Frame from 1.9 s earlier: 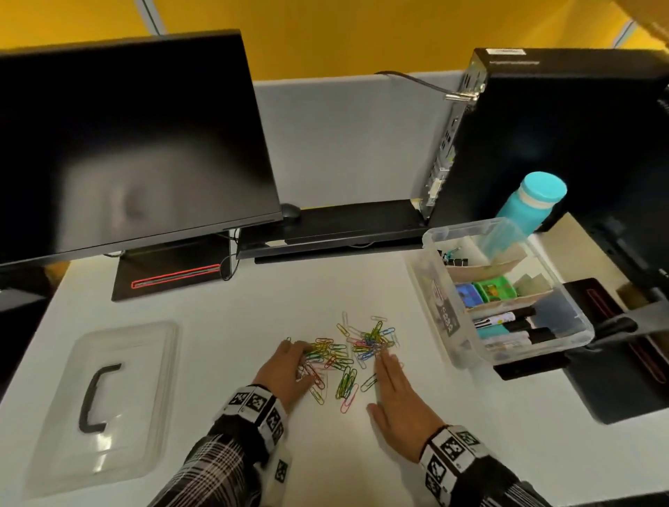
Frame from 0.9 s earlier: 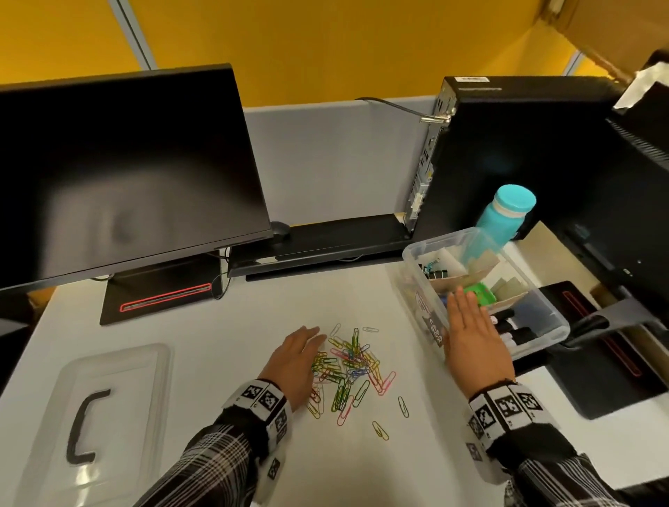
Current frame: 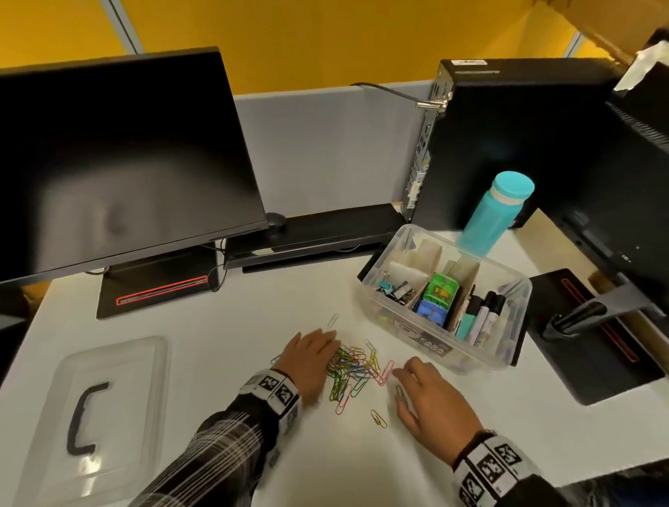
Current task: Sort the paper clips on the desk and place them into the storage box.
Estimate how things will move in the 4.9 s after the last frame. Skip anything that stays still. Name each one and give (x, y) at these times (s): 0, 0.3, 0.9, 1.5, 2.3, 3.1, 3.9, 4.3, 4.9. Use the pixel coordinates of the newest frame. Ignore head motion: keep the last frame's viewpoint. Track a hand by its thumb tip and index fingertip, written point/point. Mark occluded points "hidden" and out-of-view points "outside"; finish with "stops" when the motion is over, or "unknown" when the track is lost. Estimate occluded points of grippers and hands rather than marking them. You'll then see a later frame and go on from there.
pile of colored paper clips: (352, 372) (346, 372) (330, 372) (332, 378) (328, 383) stops
bunch of colored paper clips: hidden hidden hidden (332, 373) (392, 271) hidden hidden hidden hidden
left hand: (321, 366)/(340, 332) (307, 358)/(328, 309) (310, 400)/(303, 332) (306, 367)/(311, 359) (285, 360)/(293, 352) (283, 361)/(291, 355) (417, 245)/(415, 245) (414, 244)/(425, 241) (267, 416)/(265, 384)
right hand: (393, 401)/(389, 375) (345, 412)/(370, 358) (324, 406)/(342, 345) (340, 375)/(332, 366) (393, 273)/(380, 265) (412, 246)/(411, 242) (471, 309)/(505, 282) (476, 309)/(501, 284) (359, 433)/(376, 414)

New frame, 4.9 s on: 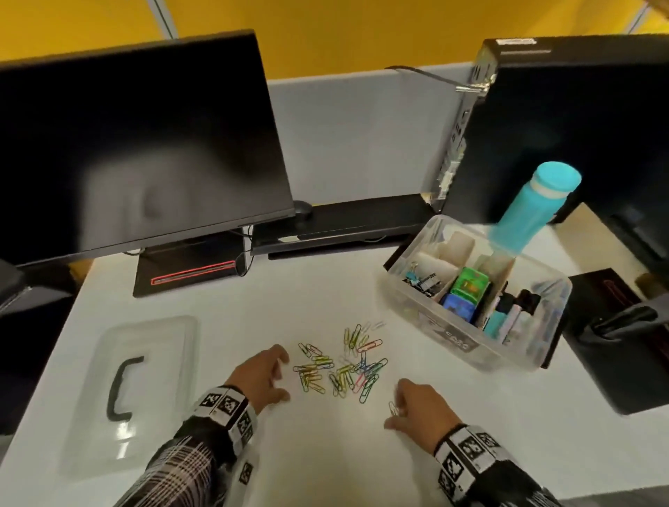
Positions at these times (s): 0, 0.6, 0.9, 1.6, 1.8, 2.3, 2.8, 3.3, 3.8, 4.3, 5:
pile of colored paper clips: (343, 369) (344, 368) (346, 372) (348, 376) (348, 378) (343, 382) (337, 386) stops
bunch of colored paper clips: hidden hidden hidden hidden (356, 376) (354, 370) (410, 291) hidden hidden hidden hidden
small bunch of paper clips: hidden hidden hidden hidden hidden (333, 376) (313, 363) (315, 362) (385, 265) hidden hidden
left hand: (291, 398)/(289, 368) (308, 355)/(325, 319) (328, 396)/(326, 340) (333, 396)/(340, 341) (335, 381)/(345, 352) (315, 374)/(322, 367) (312, 360)/(314, 351) (314, 360)/(317, 353) (383, 264)/(385, 261) (449, 237)/(449, 233) (312, 342)/(327, 319)
right hand: (381, 423)/(398, 405) (359, 348)/(353, 318) (368, 375)/(353, 337) (359, 395)/(352, 345) (373, 407)/(360, 376) (380, 416)/(369, 393) (402, 297)/(406, 302) (446, 247)/(452, 247) (516, 285)/(539, 258) (508, 292)/(537, 265) (381, 374)/(366, 346)

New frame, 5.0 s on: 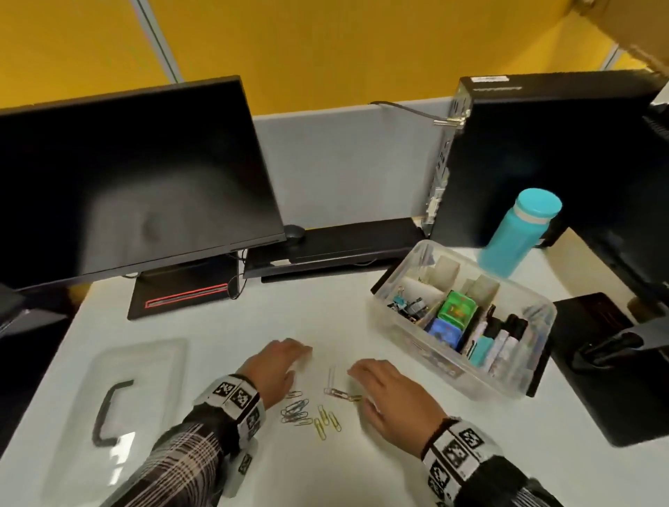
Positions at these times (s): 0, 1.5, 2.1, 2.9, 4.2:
pink paper clip: (338, 393) (338, 393) (338, 393) (338, 393) (379, 398)
left hand: (296, 368)/(313, 344) (298, 401)/(297, 396) (292, 395)/(291, 395) (267, 389)/(255, 398) (259, 379)/(256, 385)
right hand: (363, 402)/(348, 372) (388, 399)/(387, 398) (381, 399)/(375, 400) (393, 413)/(401, 417) (368, 370)/(366, 394)

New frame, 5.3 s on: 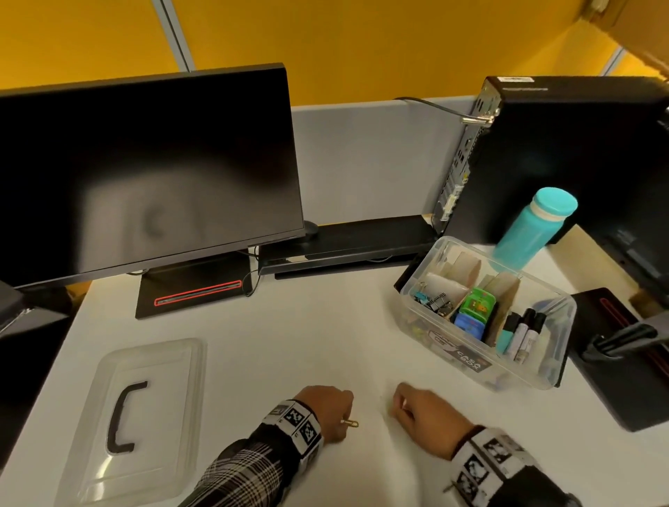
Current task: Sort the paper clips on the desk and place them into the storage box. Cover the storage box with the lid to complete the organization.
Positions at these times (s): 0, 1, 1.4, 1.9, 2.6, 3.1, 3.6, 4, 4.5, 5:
clear plastic storage box: (484, 314) (484, 314) (484, 314) (484, 314) (484, 314) (484, 314) (484, 314) (484, 314) (484, 314) (440, 305)
clear lid with black handle: (134, 420) (134, 420) (134, 420) (134, 420) (141, 417) (151, 411) (207, 339) (398, 291) (477, 302) (439, 290)
pile of colored paper clips: (350, 423) (395, 308) hidden hidden hidden hidden hidden hidden hidden hidden
left hand: (343, 421)/(342, 410) (390, 314)/(385, 310) (467, 257)/(461, 250) (451, 256)/(463, 246) (115, 461)/(57, 460) (106, 480)/(67, 482) (145, 377)/(159, 380) (331, 250)/(334, 240) (423, 255)/(418, 241) (394, 279)/(380, 260)
right hand: (392, 407)/(399, 413) (526, 304)/(528, 280) (521, 315)/(544, 288) (521, 315)/(537, 288) (282, 351)/(277, 329) (188, 362)/(195, 331) (236, 292)/(245, 281) (480, 288)/(496, 325) (543, 334)/(569, 310) (513, 285)/(511, 260)

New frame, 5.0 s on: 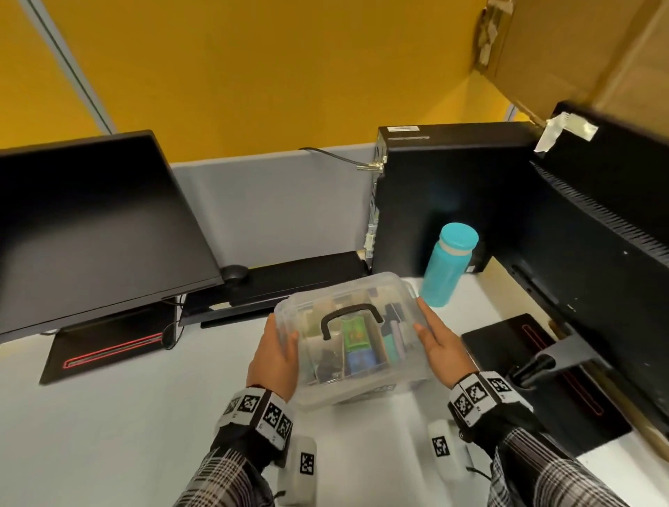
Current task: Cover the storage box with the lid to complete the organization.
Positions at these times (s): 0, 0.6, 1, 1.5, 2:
left hand: (298, 326)/(288, 306) (300, 325)/(270, 319) (300, 337)/(275, 314) (324, 351)/(285, 313) (324, 346)/(279, 303)
right hand: (419, 323)/(419, 297) (418, 333)/(417, 306) (402, 334)/(412, 304) (398, 334)/(413, 302) (383, 320)/(420, 298)

